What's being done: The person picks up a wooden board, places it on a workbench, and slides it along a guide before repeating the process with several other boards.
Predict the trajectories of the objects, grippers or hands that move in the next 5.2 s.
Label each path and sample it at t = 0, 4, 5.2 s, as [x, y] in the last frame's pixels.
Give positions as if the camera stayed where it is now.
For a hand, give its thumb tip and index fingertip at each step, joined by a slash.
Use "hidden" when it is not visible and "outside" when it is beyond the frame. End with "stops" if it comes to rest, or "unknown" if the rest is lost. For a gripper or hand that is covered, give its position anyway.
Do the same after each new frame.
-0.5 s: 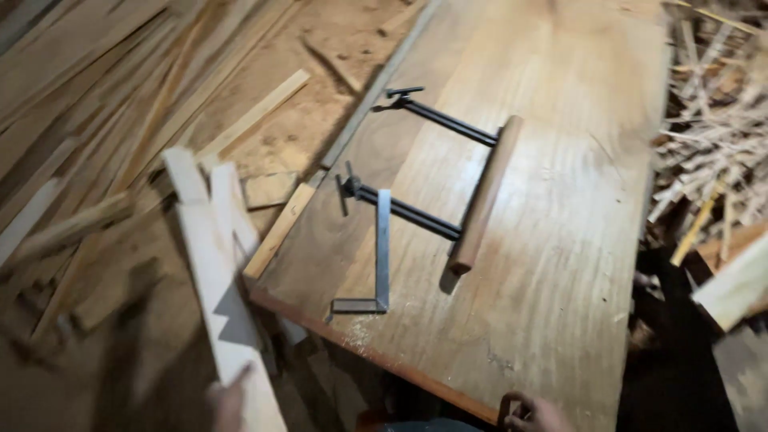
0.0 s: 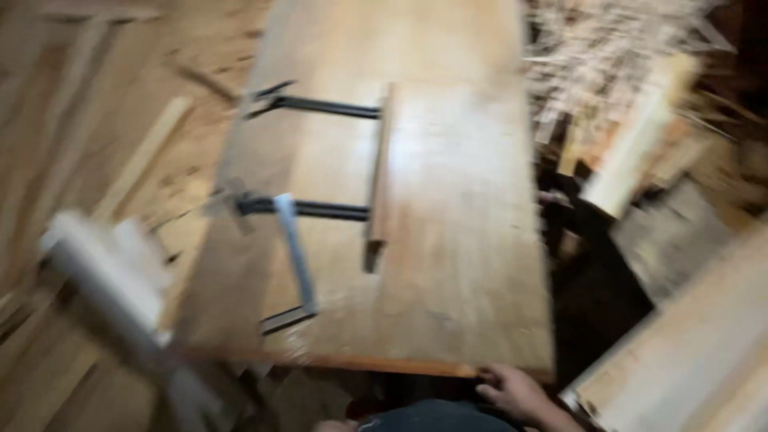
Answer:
pale yellowish wooden board: hidden [377, 396] [375, 329]
right hand: [483, 387]/[486, 371] [374, 303]/[389, 276] [373, 248]/[385, 227]

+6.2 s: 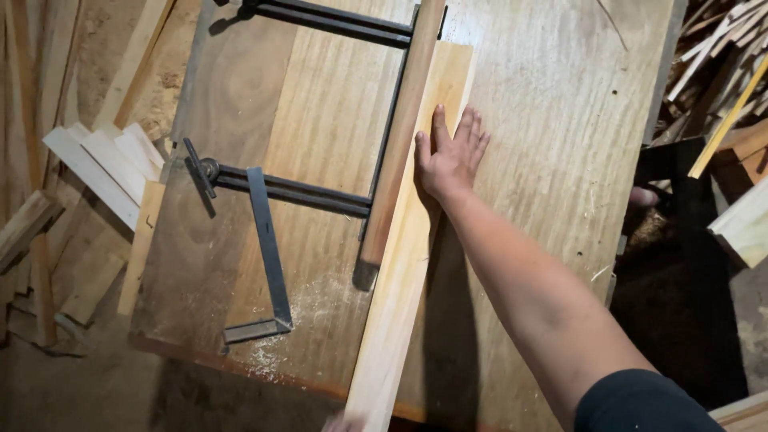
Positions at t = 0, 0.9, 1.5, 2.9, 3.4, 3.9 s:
pale yellowish wooden board: [406, 258] [421, 177] [431, 138] [440, 96] [444, 84] [441, 75]
left hand: outside/[369, 413] [426, 261]/[424, 226] [441, 217]/[440, 184] [456, 131]/[458, 112] [462, 99]/[467, 79] [476, 61]/[479, 34]
right hand: [420, 136]/[442, 106] [429, 84]/[449, 56] [438, 41]/[457, 15] [398, 245]/[428, 205] [404, 207]/[438, 167] [409, 164]/[445, 128]

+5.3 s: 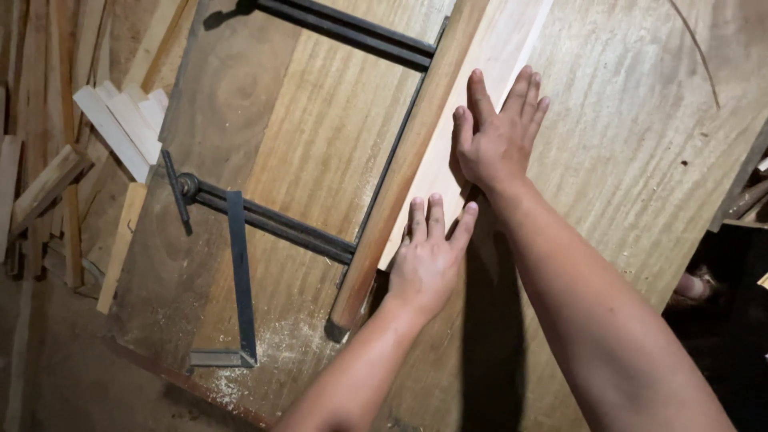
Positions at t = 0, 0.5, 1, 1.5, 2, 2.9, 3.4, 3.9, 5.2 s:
pale yellowish wooden board: [492, 66] [488, 57] [500, 51] [512, 32] outside outside [679, 222] [572, 319] hidden
left hand: [447, 244]/[470, 201] [446, 214]/[473, 160] [472, 180]/[493, 116] [494, 150]/[510, 97] [549, 42]/outside outside [671, 273]/[674, 223] [545, 379]/[513, 349] unknown
right hand: [462, 112]/[475, 72] [475, 82]/[498, 44] [452, 239]/[470, 191] [464, 196]/[478, 156] [457, 179]/[491, 146] [593, 208]/[578, 191] unknown

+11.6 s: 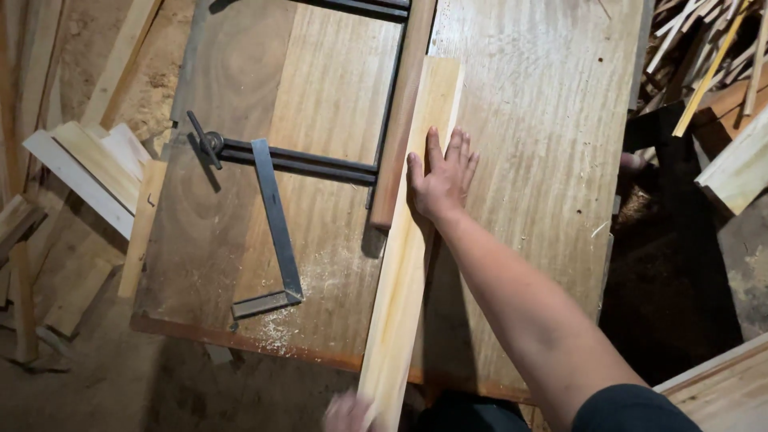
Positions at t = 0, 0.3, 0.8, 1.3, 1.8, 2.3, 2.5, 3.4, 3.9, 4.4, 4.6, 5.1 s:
pale board with yellow streak: [406, 258] [410, 233] [415, 206] [417, 183] [423, 157] [427, 133] [429, 125] [434, 107] [438, 90] [439, 74] [437, 68] [445, 65]
left hand: [388, 397]/[382, 382] [421, 319]/[424, 294] [423, 294]/[423, 263] [426, 265]/[425, 242] [432, 239]/[432, 217] [438, 214]/[436, 193] [440, 204]/[438, 183] [444, 160]/[444, 138] [453, 131]/[454, 109] [453, 99]/[454, 79] [458, 87]/[455, 64] [438, 211]/[435, 190]
right hand: [412, 155]/[435, 126] [415, 145]/[439, 116] [417, 125]/[440, 98] [419, 101]/[443, 75] [424, 83]/[446, 58] [428, 62]/[449, 41] [430, 54]/[450, 34] [457, 200]/[470, 172] [394, 235]/[424, 199] [400, 192]/[431, 159] [401, 178]/[432, 146] [415, 143]/[419, 118]

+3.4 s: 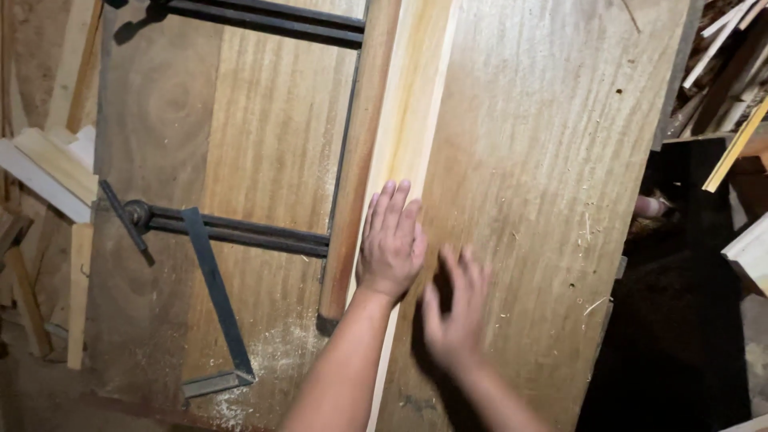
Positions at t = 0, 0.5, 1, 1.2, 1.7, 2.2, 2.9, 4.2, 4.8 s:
pale board with yellow streak: [404, 156] [413, 126] [416, 100] [412, 92] [416, 102] [416, 101] [421, 68] [433, 31] [430, 29]
left hand: [416, 228]/[416, 201] [431, 183]/[433, 155] [437, 132]/[437, 104] [444, 114]/[440, 81] [395, 320]/[393, 291] [394, 313]/[403, 268] [413, 247]/[423, 199] [434, 176]/[446, 126] [433, 174]/[445, 118]
right hand: [428, 287]/[447, 251] [355, 316]/[392, 271] [363, 262]/[403, 220] [364, 245]/[405, 202] [382, 199]/[387, 165] [392, 152]/[397, 114] [413, 85]/[423, 57] [421, 202]/[421, 139] [423, 194]/[423, 124]

